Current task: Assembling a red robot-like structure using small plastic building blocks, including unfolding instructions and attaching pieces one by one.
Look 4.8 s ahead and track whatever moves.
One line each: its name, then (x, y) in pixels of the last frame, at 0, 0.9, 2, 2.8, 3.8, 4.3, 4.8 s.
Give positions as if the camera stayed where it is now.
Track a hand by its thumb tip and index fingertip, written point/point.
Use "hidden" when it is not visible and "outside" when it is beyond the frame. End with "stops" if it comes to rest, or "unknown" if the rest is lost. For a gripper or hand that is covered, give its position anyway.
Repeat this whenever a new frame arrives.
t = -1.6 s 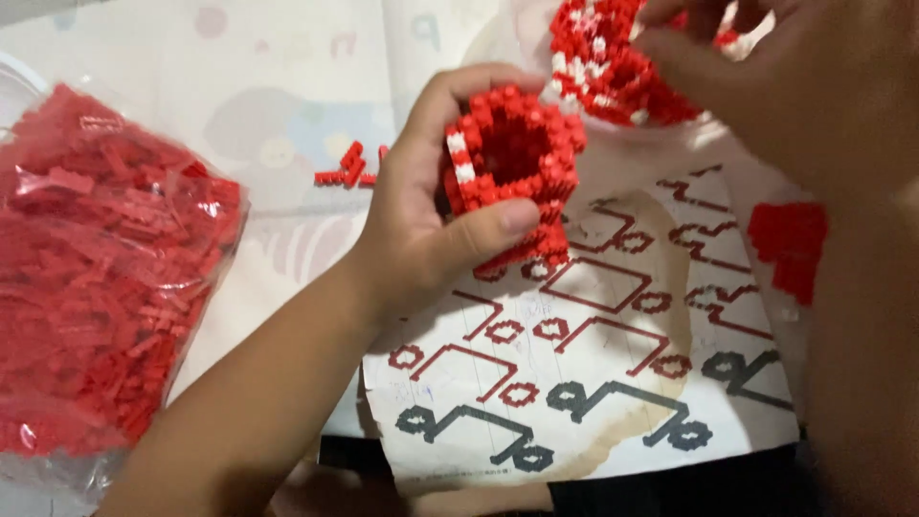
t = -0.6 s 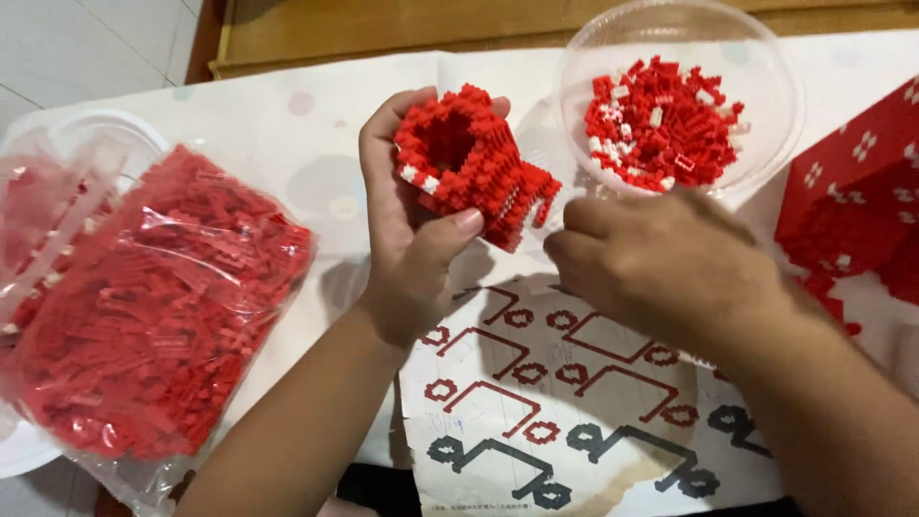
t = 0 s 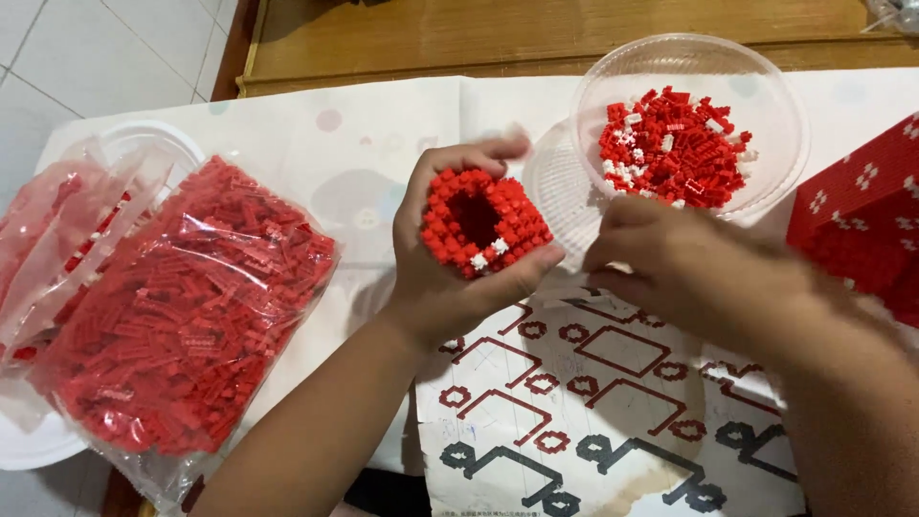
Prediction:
hollow red block structure with white accents: (482, 223) (580, 290) (580, 299) (582, 301) (571, 300) stops
left hand: (557, 263)/(501, 173) (604, 360)/(606, 231) (596, 364)/(549, 262) (602, 372)/(550, 266) (601, 366)/(547, 264) (593, 362)/(552, 264) (601, 362)/(555, 262)
right hand: (633, 265)/(627, 261) (616, 280)/(614, 241) (627, 301)/(619, 268) (616, 301)/(612, 266) (607, 286)/(599, 266) (610, 289)/(601, 264) (616, 284)/(616, 277)

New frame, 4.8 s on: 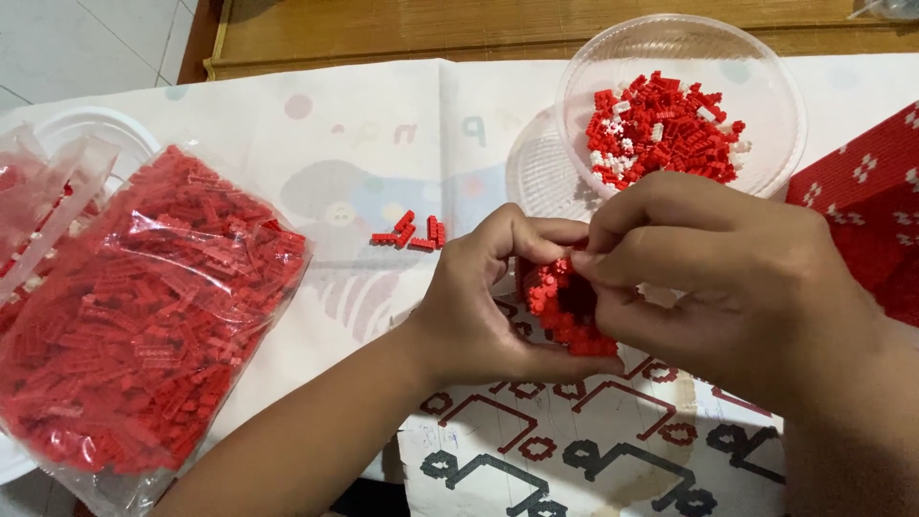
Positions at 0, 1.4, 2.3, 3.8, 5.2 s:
hollow red block structure with white accents: (566, 302) (586, 239) (533, 234) (560, 252) (568, 257)
left hand: (594, 370)/(546, 265) (592, 334)/(563, 184) (551, 253)/(539, 153) (560, 291)/(578, 179) (571, 306)/(591, 190)
right hand: (610, 287)/(611, 281) (608, 308)/(621, 170) (660, 170)/(665, 149) (724, 85)/(687, 127) (688, 155)/(676, 126)

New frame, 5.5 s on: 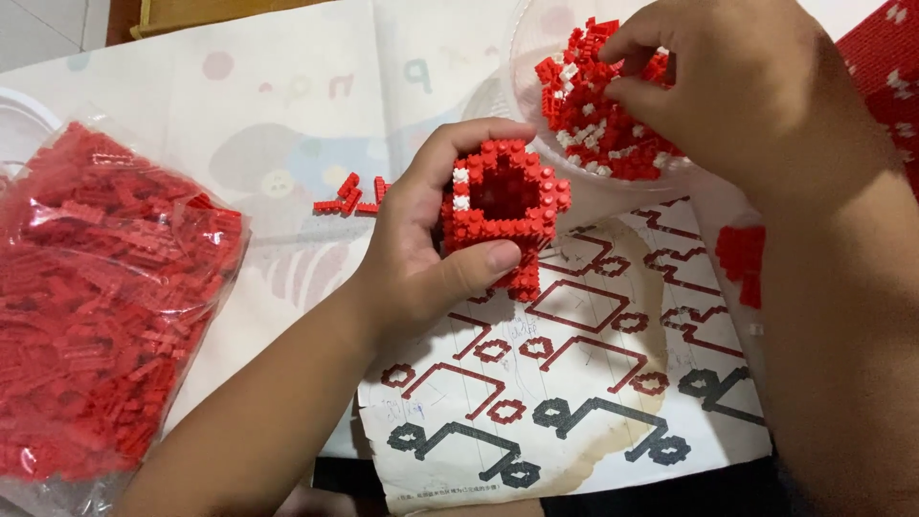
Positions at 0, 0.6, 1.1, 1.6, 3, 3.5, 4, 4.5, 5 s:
hollow red block structure with white accents: (503, 210) (500, 212) (494, 208) (492, 204) (495, 200) (497, 200) (527, 229) (500, 265) (499, 273)
left hand: (509, 263)/(521, 135) (504, 264)/(521, 137) (500, 259)/(514, 132) (492, 248)/(506, 124) (541, 285)/(487, 134) (539, 282)/(478, 114) (518, 300)/(535, 160) (510, 353)/(525, 193) (505, 349)/(531, 229)
right hand: (637, 90)/(625, 50) (650, 135)/(630, 112) (637, 135)/(632, 120) (643, 119)/(647, 103) unknown

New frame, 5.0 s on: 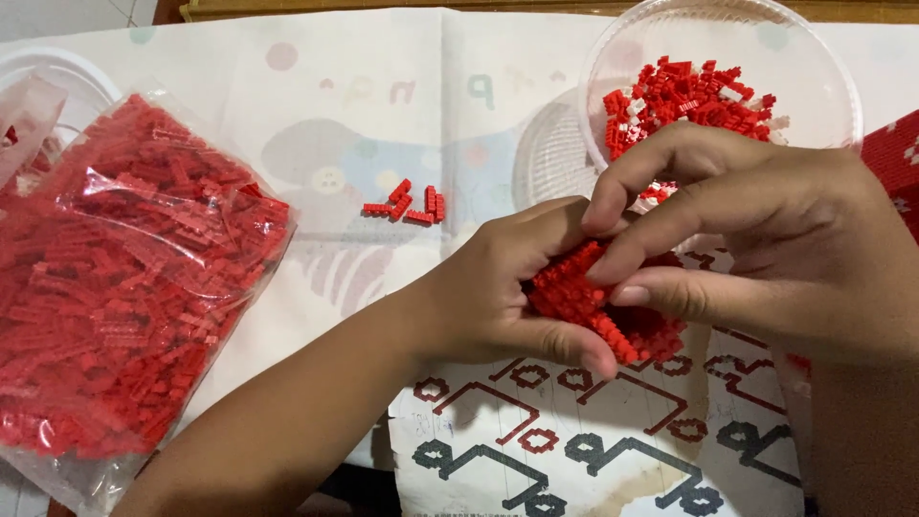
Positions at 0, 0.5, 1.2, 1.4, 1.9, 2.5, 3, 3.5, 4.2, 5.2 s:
hollow red block structure with white accents: (596, 302) (598, 297) (600, 300) (598, 299) (600, 295) (602, 285) (562, 210) (598, 183) (594, 194) (611, 249)
left hand: (607, 383)/(636, 262) (605, 365)/(636, 249) (607, 367)/(618, 267) (605, 364)/(609, 267) (606, 364)/(619, 266) (607, 323)/(627, 242) (505, 175)/(584, 140) (590, 251)/(575, 108) (610, 263)/(600, 156) (614, 319)/(629, 202)
right hand: (631, 303)/(613, 285) (627, 308)/(618, 294) (624, 311)/(622, 298) (623, 317)/(627, 297) (623, 329)/(622, 298) (638, 287)/(607, 271) (663, 220)/(664, 124) (606, 279)/(647, 37) (601, 280)/(612, 117) (659, 208)/(661, 168)

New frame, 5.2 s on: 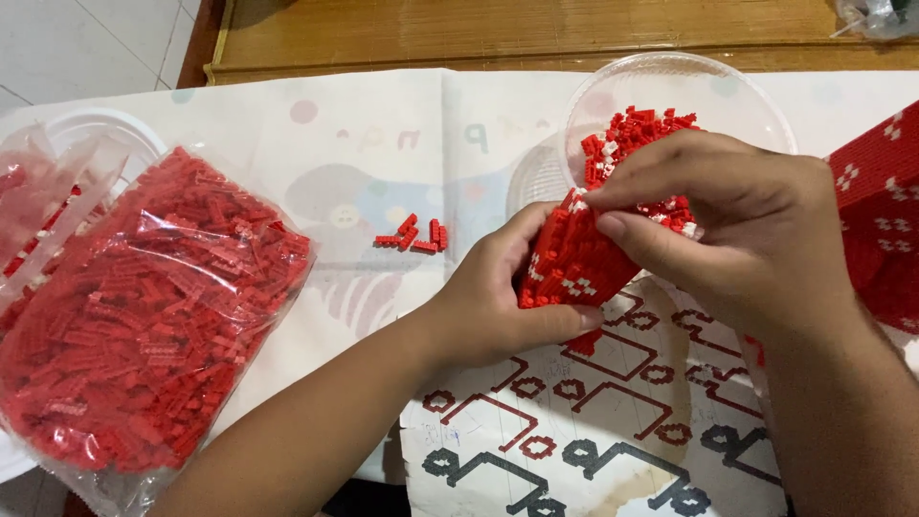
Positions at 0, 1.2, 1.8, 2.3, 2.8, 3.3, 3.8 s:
hollow red block structure with white accents: (577, 266) (580, 258) (558, 256) (554, 272) (548, 278) (567, 258) (557, 273)
left hand: (583, 325)/(592, 227) (582, 329)/(583, 197) (525, 252)/(572, 187) (523, 268)/(583, 217) (519, 293)/(581, 237) (543, 269)/(580, 205) (525, 210)/(586, 232)
right hand: (613, 230)/(610, 197) (663, 256)/(609, 222) (576, 288)/(586, 236) (570, 310)/(567, 264) (561, 325)/(566, 292) (597, 288)/(608, 249) (598, 257)/(580, 209)

